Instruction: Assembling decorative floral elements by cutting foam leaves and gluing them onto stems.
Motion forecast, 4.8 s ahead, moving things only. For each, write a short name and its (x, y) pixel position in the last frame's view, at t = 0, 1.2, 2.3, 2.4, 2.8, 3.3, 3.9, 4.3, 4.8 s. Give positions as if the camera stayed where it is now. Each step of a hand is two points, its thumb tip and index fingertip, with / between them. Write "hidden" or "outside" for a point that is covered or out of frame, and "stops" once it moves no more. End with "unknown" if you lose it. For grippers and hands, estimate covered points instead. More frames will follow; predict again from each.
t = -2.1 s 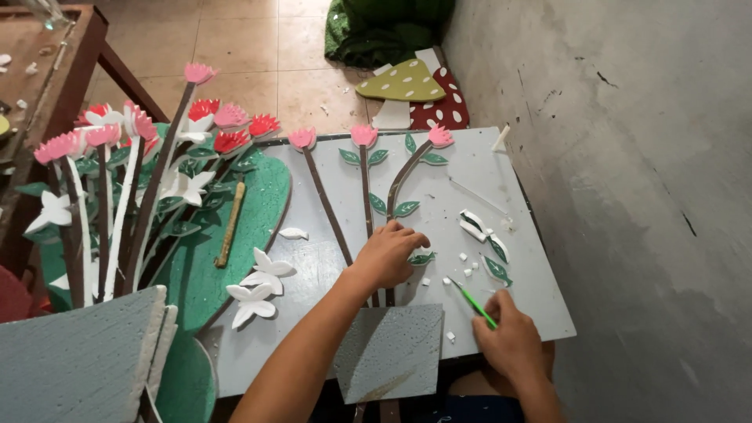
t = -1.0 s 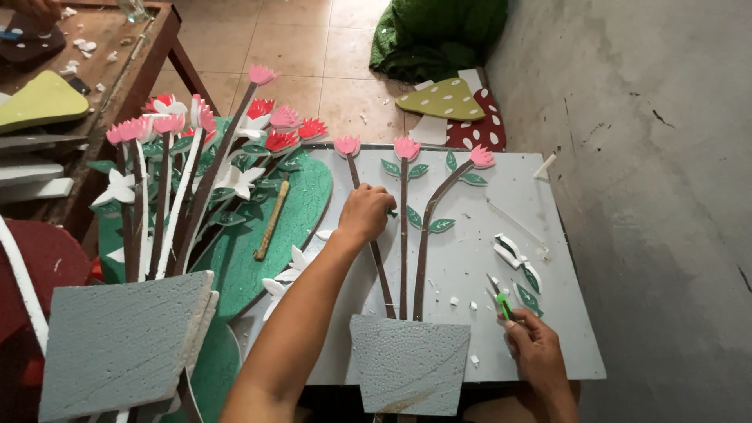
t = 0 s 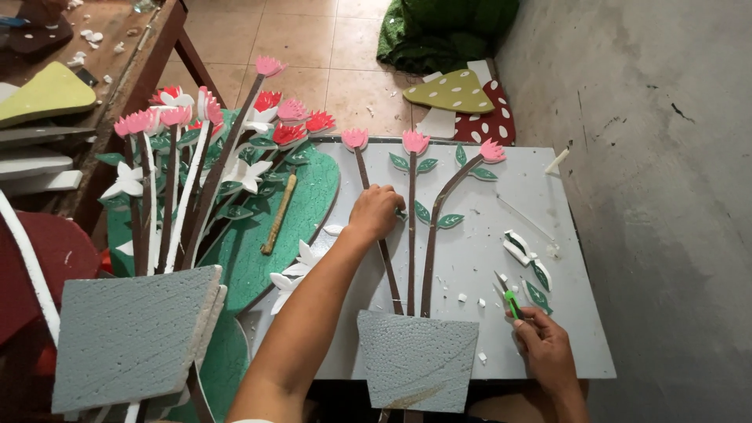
green utility knife: (512, 303) (512, 302) (600, 288) (585, 281) (544, 255) (520, 259) (481, 286) (481, 291) (482, 294)
green and white foam leaf: (515, 253) (515, 253) (515, 253) (515, 253) (516, 248) (494, 253) stops
left hand: (385, 209)/(404, 210) (383, 220)/(404, 221) (381, 226)/(389, 220) (383, 227)/(393, 220) (385, 226)/(391, 221) (387, 228)/(398, 224) stops
right hand: (518, 320)/(507, 315) (519, 320)/(509, 315) (585, 303)/(587, 290) (567, 291)/(566, 281) (526, 264)/(527, 270) (500, 265)/(513, 257) (481, 300)/(479, 291) (481, 305)/(479, 296) (481, 307)/(480, 296)

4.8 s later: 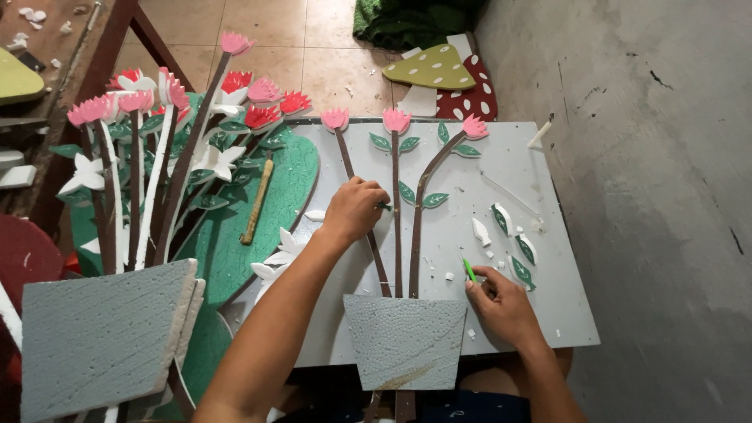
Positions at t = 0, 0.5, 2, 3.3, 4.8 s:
green utility knife: (470, 271) (491, 225) (449, 198) (476, 281) (473, 276)
green and white foam leaf: (481, 231) (472, 229) (421, 212) (459, 237) (461, 233)
left hand: (376, 207)/(387, 203) (378, 217)/(387, 208) (408, 199)/(412, 190) (463, 232)/(473, 223) (464, 234)/(476, 225)
right hand: (470, 284)/(468, 273) (471, 241)/(484, 241) (433, 208)/(434, 206) (473, 285)/(471, 263) (473, 281)/(471, 262)

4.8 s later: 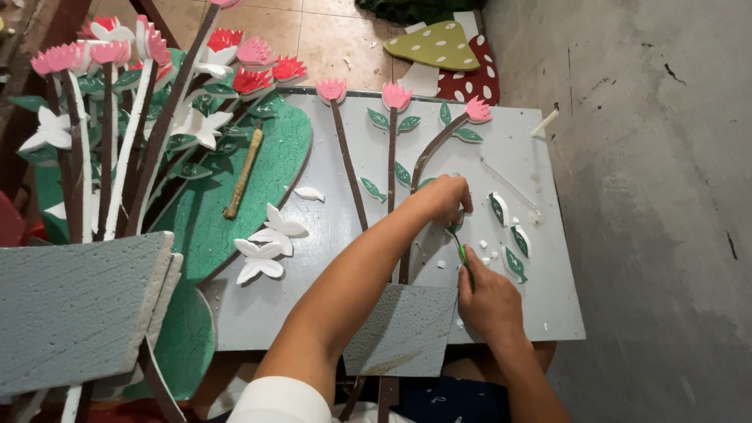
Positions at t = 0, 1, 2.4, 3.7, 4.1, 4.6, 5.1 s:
green utility knife: (465, 264) (480, 299) stops
green and white foam leaf: (456, 220) (464, 210) (404, 195) stops
left hand: (458, 220)/(471, 212) (462, 209)/(480, 197) (400, 224)/(383, 226) (395, 224)/(391, 219) (393, 222)/(390, 218) (396, 210)/(392, 203) (395, 211)/(391, 199)
right hand: (465, 269)/(464, 250) (485, 253)/(487, 229) (411, 198)/(395, 192) (407, 202)/(394, 188) (407, 204)/(399, 193) (408, 205)/(406, 196) (402, 220)/(411, 209)

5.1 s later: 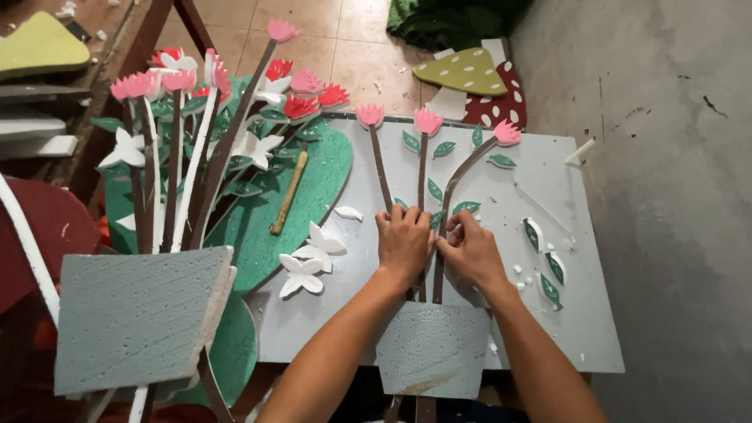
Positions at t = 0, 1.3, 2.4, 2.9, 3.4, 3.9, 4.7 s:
green and white foam leaf: (401, 203) (401, 203) (415, 219) (416, 214) (421, 222) (428, 193) (447, 195)
left hand: (430, 232)/(426, 221) (433, 234)/(428, 219) (404, 226)/(411, 223) (408, 217)/(411, 208) (425, 232)/(423, 218) (427, 204)/(426, 191) (434, 201)/(445, 195)
right hand: (437, 242)/(446, 231) (443, 242)/(447, 212) (435, 236)/(425, 220) (434, 235)/(423, 219) (537, 300)/(539, 284) (511, 289)/(516, 275) (465, 214)/(456, 196)

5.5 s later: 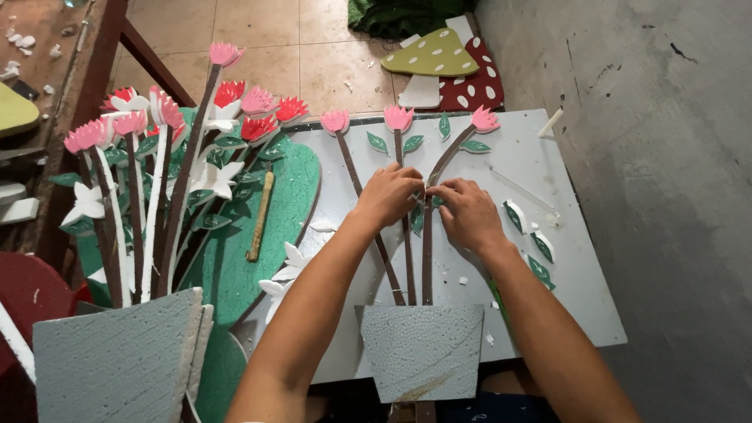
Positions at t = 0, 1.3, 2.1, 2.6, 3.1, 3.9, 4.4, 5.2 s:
green and white foam leaf: (418, 195) (400, 202) (396, 199) (393, 207) (388, 212) (404, 195) (419, 192) (395, 199)
left hand: (412, 201)/(423, 194) (406, 201)/(402, 199) (402, 200)/(399, 197) (395, 212)/(402, 202) (391, 221)/(399, 208) (404, 205)/(410, 193) (412, 196)/(421, 186) (397, 213)/(400, 203)
right hand: (441, 209)/(430, 192) (419, 228)/(411, 211) (415, 231)/(414, 215) (415, 230)/(416, 217) (416, 230)/(415, 217) (454, 211)/(444, 193) (448, 206)/(443, 191) (509, 282)/(520, 268)

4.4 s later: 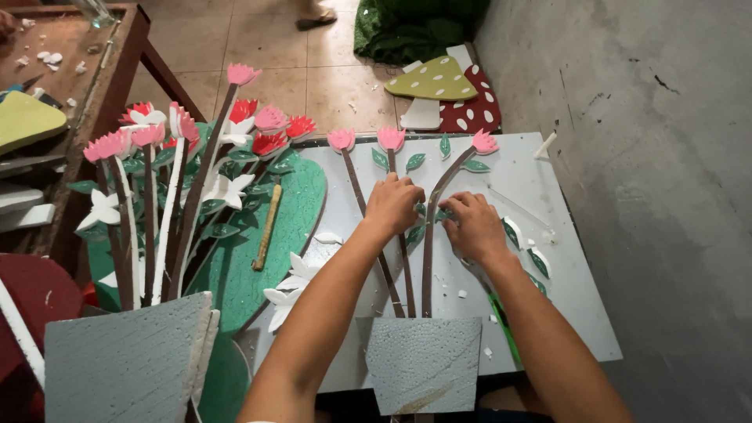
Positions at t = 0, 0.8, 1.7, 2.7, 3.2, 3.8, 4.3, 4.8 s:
green utility knife: (503, 323) (503, 323) (523, 314) (509, 301) (501, 307) (493, 308) stops
green and white foam leaf: (419, 208) (397, 213) (427, 249) (444, 255) (465, 259) (471, 268) hidden hidden
left hand: (412, 212)/(421, 203) (398, 226)/(401, 218) (426, 255)/(439, 239) (442, 262)/(452, 253) (457, 264)/(468, 260) (464, 269)/(471, 271) stops
right hand: (447, 222)/(442, 208) (506, 297)/(516, 283) (532, 336)/(529, 310) (516, 324)/(514, 305) (499, 319)/(499, 301) (491, 321)/(494, 298) stops

